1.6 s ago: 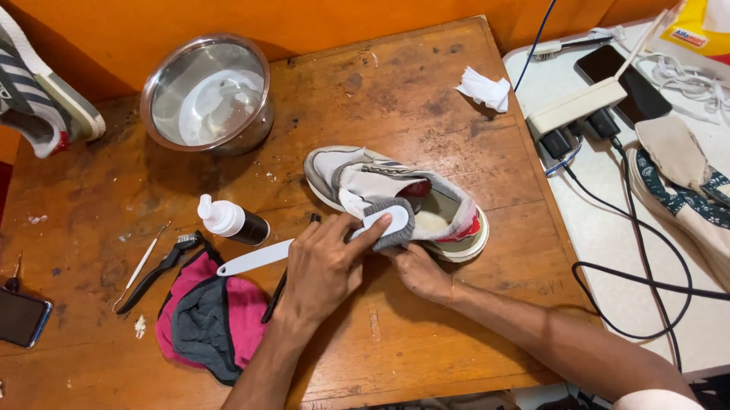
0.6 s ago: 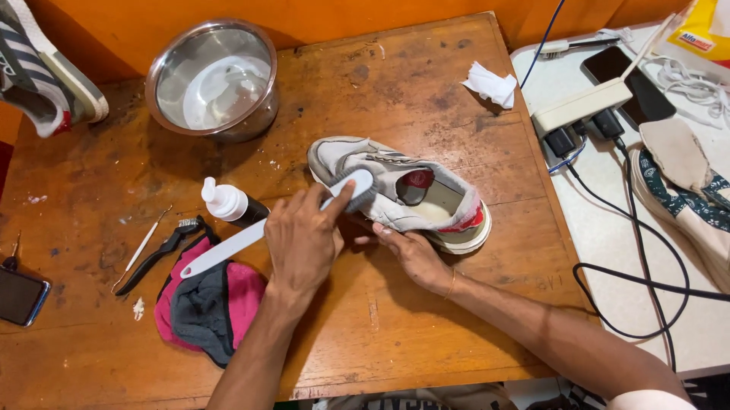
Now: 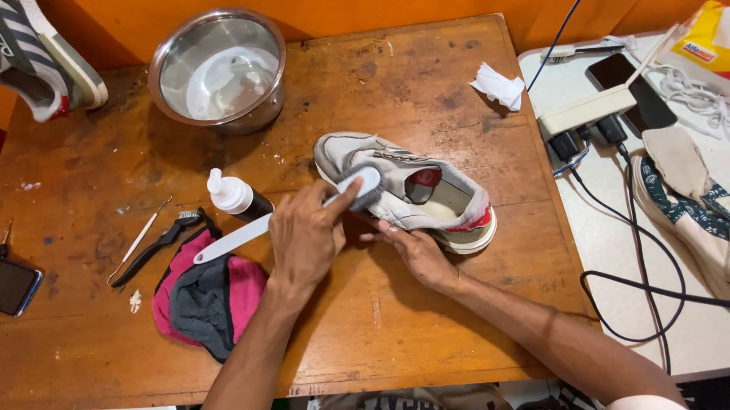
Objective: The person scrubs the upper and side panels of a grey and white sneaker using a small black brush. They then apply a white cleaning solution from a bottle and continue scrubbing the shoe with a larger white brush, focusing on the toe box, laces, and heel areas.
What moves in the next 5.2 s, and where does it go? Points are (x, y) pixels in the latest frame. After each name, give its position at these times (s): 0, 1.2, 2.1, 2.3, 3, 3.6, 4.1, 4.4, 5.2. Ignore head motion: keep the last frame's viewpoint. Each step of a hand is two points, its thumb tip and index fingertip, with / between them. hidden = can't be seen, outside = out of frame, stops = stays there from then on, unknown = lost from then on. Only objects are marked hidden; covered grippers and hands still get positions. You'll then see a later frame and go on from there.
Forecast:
long white brush with grey bristles: (290, 219) (307, 233) (273, 194) (296, 203) (293, 202) (277, 217) (314, 231) (300, 228) (294, 221)
left hand: (330, 212)/(354, 187) (347, 227)/(372, 200) (330, 209)/(356, 182) (342, 214)/(370, 190) (336, 220)/(365, 188) (331, 214)/(351, 180) (354, 225)/(380, 201) (341, 218)/(365, 193) (340, 215)/(364, 192)
right hand: (378, 221)/(368, 219) (392, 231)/(380, 227) (389, 231)/(380, 233) (392, 233)/(382, 234) (384, 225)/(377, 223) (391, 228)/(383, 226) (397, 232)/(383, 228) (387, 229)/(377, 228) (384, 232)/(376, 229)

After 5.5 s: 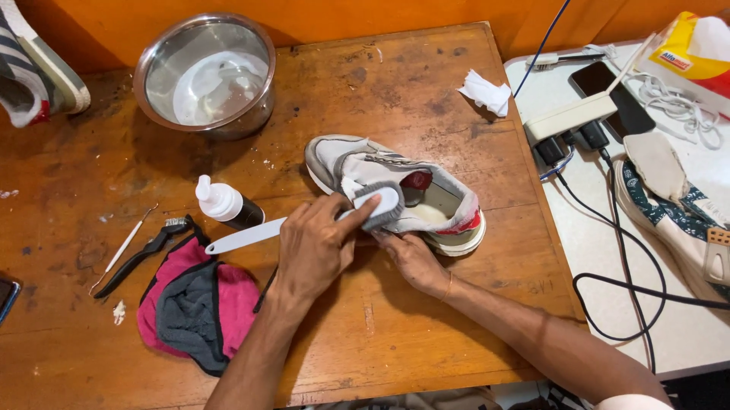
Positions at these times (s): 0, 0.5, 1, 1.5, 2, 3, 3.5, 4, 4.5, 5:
grey and white sneaker with red heel: (398, 189) (399, 188) (395, 190) (388, 194) (388, 194) (406, 197) (392, 182) (385, 176) (399, 171) (392, 172)
long white brush with grey bristles: (306, 224) (271, 223) (268, 222) (267, 219) (283, 224) (312, 221) (289, 255) (290, 262) (296, 257) (299, 253)
left hand: (348, 221)/(371, 203) (323, 208)/(341, 183) (308, 207)/(324, 173) (304, 208)/(316, 173) (312, 216)/(326, 174) (329, 211)/(341, 200) (328, 240)/(351, 202) (341, 239)/(361, 214) (340, 238)/(361, 209) (340, 239)/(363, 206)
right hand: (382, 234)/(375, 232) (379, 229)/(370, 228) (367, 224)/(355, 213) (351, 289)/(334, 251) (447, 252)/(445, 206) (427, 269)/(438, 227) (421, 247)/(422, 253) (420, 245)/(405, 245) (413, 248)/(409, 241) (414, 246)/(407, 241)

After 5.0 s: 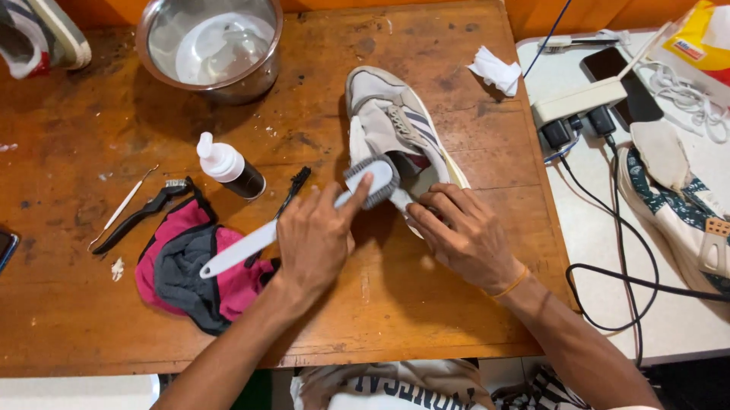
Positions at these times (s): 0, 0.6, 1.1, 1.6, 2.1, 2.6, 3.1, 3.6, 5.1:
grey and white sneaker with red heel: (398, 142) (404, 141) (406, 144) (409, 139) (408, 141) (384, 141) (377, 142) (373, 140) (380, 131)
long white brush with grey bristles: (300, 221) (292, 206) (307, 211) (296, 197) (313, 192) (319, 215) (334, 216) (332, 205) (331, 204)
left hand: (341, 210)/(367, 178) (337, 203)/(368, 173) (346, 201)/(373, 170) (341, 177)/(366, 144) (353, 182)/(380, 146) (364, 219)/(394, 203) (379, 212)/(393, 202) (382, 205)/(389, 198) (381, 197)/(389, 186)
right hand: (415, 218)/(408, 213) (416, 217)/(409, 212) (421, 213)/(420, 205) (431, 210)/(431, 193) (406, 229)/(459, 146) (422, 206)/(418, 155) (425, 188)/(419, 146) (422, 183)/(421, 133) (433, 180)/(430, 126)

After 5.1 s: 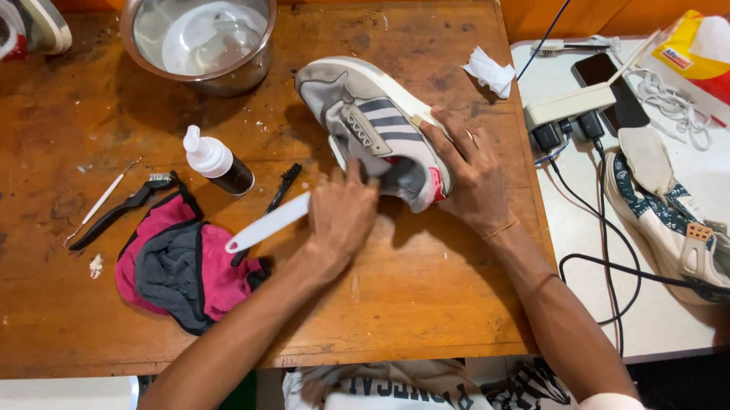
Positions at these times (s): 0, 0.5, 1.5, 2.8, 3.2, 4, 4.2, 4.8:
long white brush with grey bristles: (322, 203) (316, 205) (323, 201) (288, 239) (302, 232) (331, 218) (317, 211) (271, 240)
left hand: (372, 196)/(380, 185) (366, 203)/(374, 182) (374, 195)/(384, 182) (344, 211)/(360, 191) (353, 211)/(372, 190) (374, 204)/(390, 189) (368, 200)/(379, 192) (310, 226)/(328, 195)

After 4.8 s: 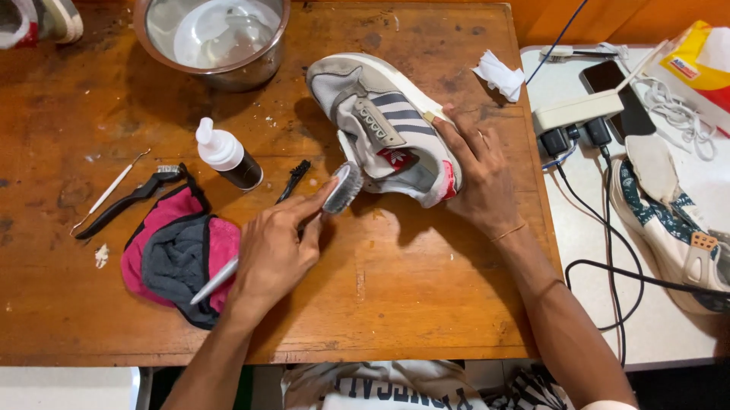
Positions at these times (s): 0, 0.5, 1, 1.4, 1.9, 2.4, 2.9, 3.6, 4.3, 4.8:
grey and white sneaker with red heel: (383, 125) (387, 124) (383, 130) (383, 131) (370, 139) (367, 140) (378, 127) (449, 81) (418, 86) (408, 87)
long white brush with grey bristles: (279, 237) (297, 222) (289, 221) (294, 219) (327, 226) (358, 225) (343, 230) (324, 233) (303, 220) (298, 209)
left hand: (319, 224)/(337, 194) (329, 207)/(340, 175) (322, 202)/(324, 178) (318, 216)/(329, 184) (377, 223)/(396, 202) (387, 224)/(393, 222) (413, 215)/(395, 182) (363, 219)/(381, 181) (353, 216)/(350, 224) (357, 205)/(353, 208)
right hand: (430, 180)/(434, 121) (419, 186)/(440, 121) (418, 187)/(436, 128) (418, 190)/(432, 128) (420, 189)/(421, 141) (414, 185)/(415, 142) (424, 193)/(432, 125) (471, 132)/(444, 104) (451, 136)/(436, 117) (431, 118)/(418, 99)

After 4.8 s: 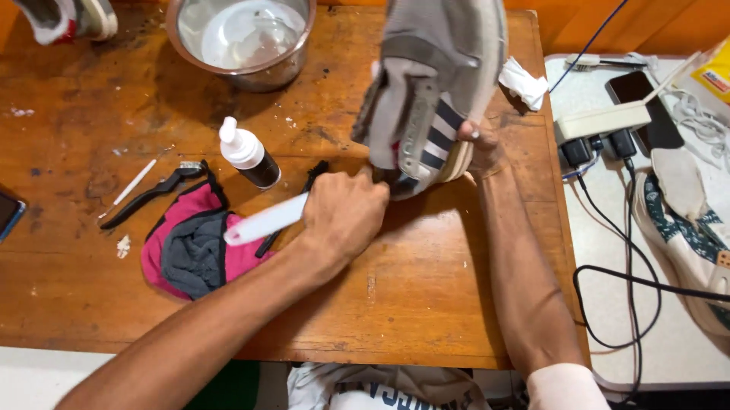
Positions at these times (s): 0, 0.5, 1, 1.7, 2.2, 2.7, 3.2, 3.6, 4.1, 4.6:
grey and white sneaker with red heel: (433, 91) (445, 86) (427, 80) (431, 86) (461, 86) (443, 90) (465, 89) (494, 94) (529, 77) (510, 76)
long white brush with grey bristles: (316, 207) (319, 196) (311, 202) (322, 224) (350, 210) (392, 136) (404, 94) (425, 124) (399, 147) (359, 178)
left hand: (375, 207)/(370, 209) (376, 188)/(373, 192) (372, 196)/(372, 196) (370, 209)/(373, 206) (397, 214)/(379, 211) (402, 130)/(423, 113) (449, 95)/(450, 77) (472, 138)/(460, 111) (420, 141)/(422, 125) (368, 170)/(363, 128)
right hand: (455, 123)/(443, 104) (472, 107)/(438, 100) (457, 114)/(436, 107) (431, 121)/(420, 104) (522, 82)/(459, 54) (509, 88)/(459, 68) (505, 91)/(469, 64) (537, 93)/(458, 59) (574, 95)/(491, 52) (568, 93)/(511, 41)

